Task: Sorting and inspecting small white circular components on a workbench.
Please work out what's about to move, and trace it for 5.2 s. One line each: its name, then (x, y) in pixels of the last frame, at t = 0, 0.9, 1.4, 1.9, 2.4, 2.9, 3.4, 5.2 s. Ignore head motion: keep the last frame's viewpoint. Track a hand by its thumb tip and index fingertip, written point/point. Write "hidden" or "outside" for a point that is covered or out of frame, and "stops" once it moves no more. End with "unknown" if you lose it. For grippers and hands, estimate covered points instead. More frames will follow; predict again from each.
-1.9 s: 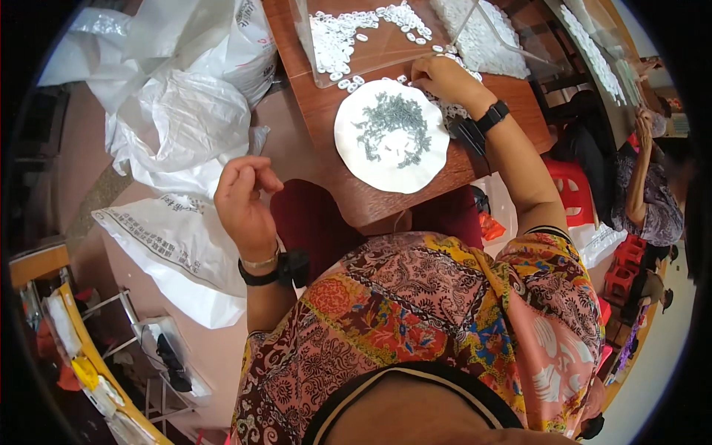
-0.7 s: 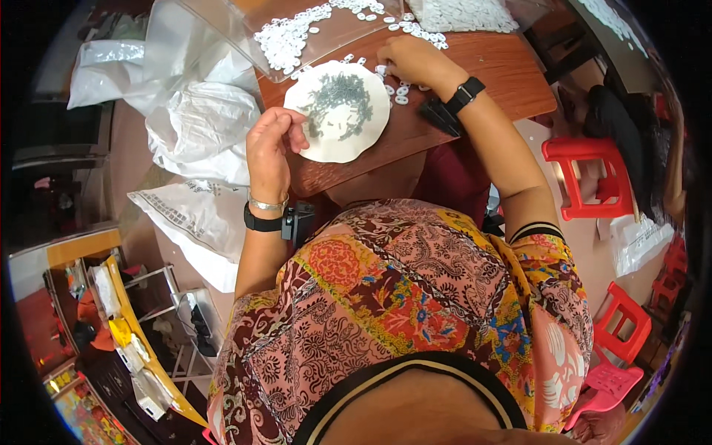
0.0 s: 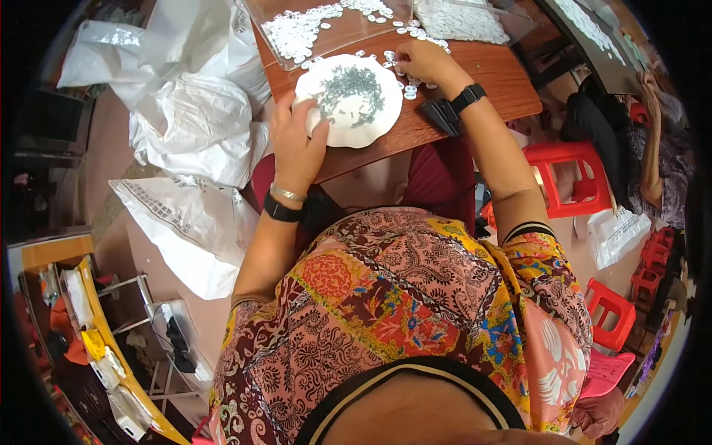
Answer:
white scalloped plate of small grey parts: (349, 100) (364, 93) stops
small white oval plastic base: (396, 62) (383, 63) (374, 85) (354, 79) (332, 102) (336, 105) (356, 96) (362, 112)
left hand: (328, 124)/(317, 105) (365, 83)/(368, 86) (366, 89)/(369, 95) (355, 87)/(363, 95) (328, 103)/(339, 112) (331, 106)/(342, 117) (354, 100)/(365, 111) (360, 116)/(365, 129)
right hand: (399, 67)/(400, 64) (390, 64)/(381, 59) (378, 92)/(376, 84) (365, 83)/(362, 82) (376, 99)/(373, 96) (366, 100)/(371, 97) (376, 88)/(372, 86) (403, 82)/(402, 82)

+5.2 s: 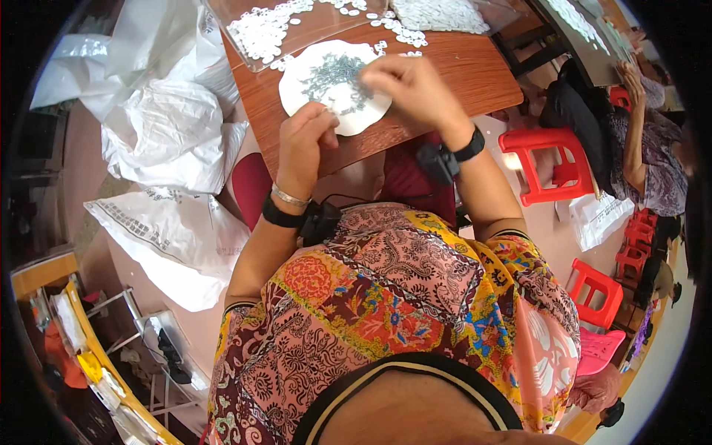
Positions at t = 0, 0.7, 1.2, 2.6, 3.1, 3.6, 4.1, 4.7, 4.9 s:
small white oval plastic base: (330, 111) (322, 114) (334, 93) (337, 104) (332, 105) (339, 109) hidden hidden hidden
small white oval plastic cap: hidden (411, 54) (378, 61) (339, 90) (335, 98) (341, 105) hidden hidden hidden
left hand: (328, 116)/(335, 129) (321, 117)/(329, 128) (332, 96)/(343, 108) (335, 110)/(343, 121) (332, 108)/(339, 123) (331, 105)/(346, 118) (325, 113)/(343, 122) (316, 111)/(338, 118) (308, 112)/(328, 117)
right hand: (373, 77)/(373, 77) (413, 57)/(413, 50) (384, 60)/(371, 52) (349, 87)/(341, 82) (345, 108)/(336, 96) (341, 117)/(331, 95) (336, 119)/(326, 107) outside outside

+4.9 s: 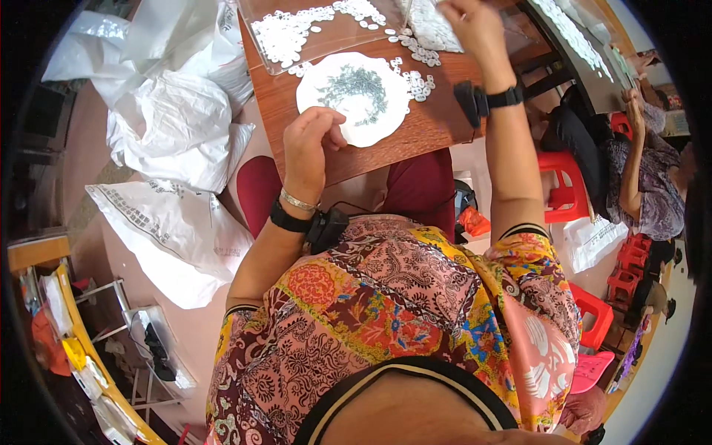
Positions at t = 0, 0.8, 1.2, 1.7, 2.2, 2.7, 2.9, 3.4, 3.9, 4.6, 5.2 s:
small white oval plastic base: hidden (416, 64) (417, 64) (358, 123) (359, 140) (340, 129) (316, 121) (313, 122) (326, 121) (330, 120) (350, 110)
left hand: (324, 116)/(342, 123) (331, 117)/(347, 126) (335, 120)/(351, 128) (354, 127)/(362, 137) (348, 131)/(354, 146) (339, 136)/(337, 146) (315, 126)/(321, 142) (312, 127)/(319, 140) (322, 126)/(328, 140) (329, 125)/(333, 138) (348, 115)/(349, 127)
right hand: (438, 10)/(445, 2) (420, 72)/(426, 72) (418, 65)/(422, 63) (364, 122)/(363, 125) (367, 135)/(365, 131) (357, 125)/(358, 123) (356, 98)/(355, 97) (343, 98)/(346, 94) (356, 95)/(350, 93) (352, 95)/(359, 103) (358, 103)/(358, 108)

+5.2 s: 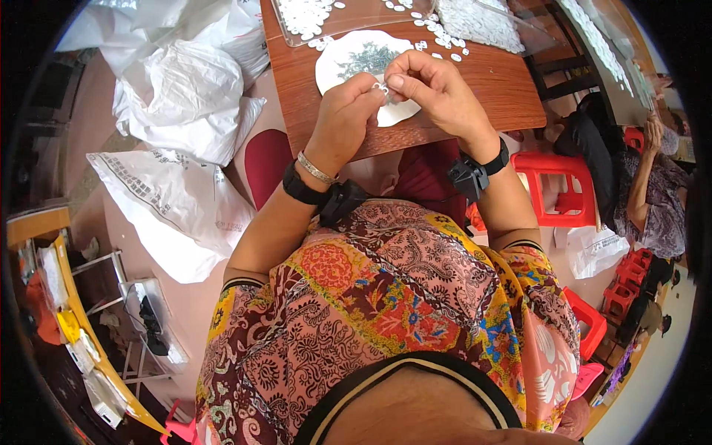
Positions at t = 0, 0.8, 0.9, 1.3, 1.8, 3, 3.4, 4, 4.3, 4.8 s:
small white oval plastic base: (380, 88) (381, 93) (381, 94) (382, 95) (381, 100) (365, 97) (378, 80) (387, 86) stops
small white oval plastic cap: hidden hidden hidden hidden hidden (442, 48) (419, 57) (397, 71) (397, 73) (393, 75)
left hand: (379, 92)/(378, 105) (379, 99)/(375, 106) (380, 101)/(375, 107) (380, 104)/(377, 109) (382, 105)/(378, 111) (365, 101)/(367, 115) (379, 85)/(381, 101) (386, 90)/(386, 104) stops
right hand: (392, 81)/(390, 86) (389, 87)/(394, 94) (389, 88)/(395, 96) (391, 88)/(391, 97) (388, 92)/(393, 98) (447, 50)/(441, 49) (427, 58)/(419, 48) (409, 72)/(399, 64) (408, 75)/(399, 65) (405, 80)/(397, 69)

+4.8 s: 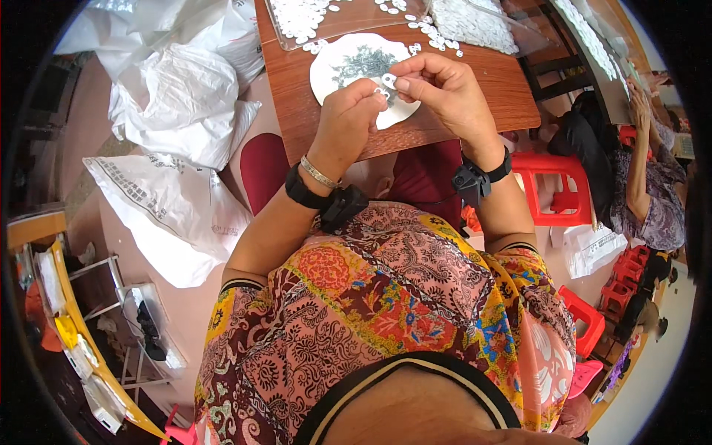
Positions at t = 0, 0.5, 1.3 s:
small white oval plastic cap: (388, 80) (382, 89) (378, 101)
left hand: (380, 98)/(380, 111) (376, 97)/(378, 114) (365, 96)/(378, 111)
right hand: (400, 84)/(392, 74) (387, 105)/(382, 85) (379, 109)/(372, 91)

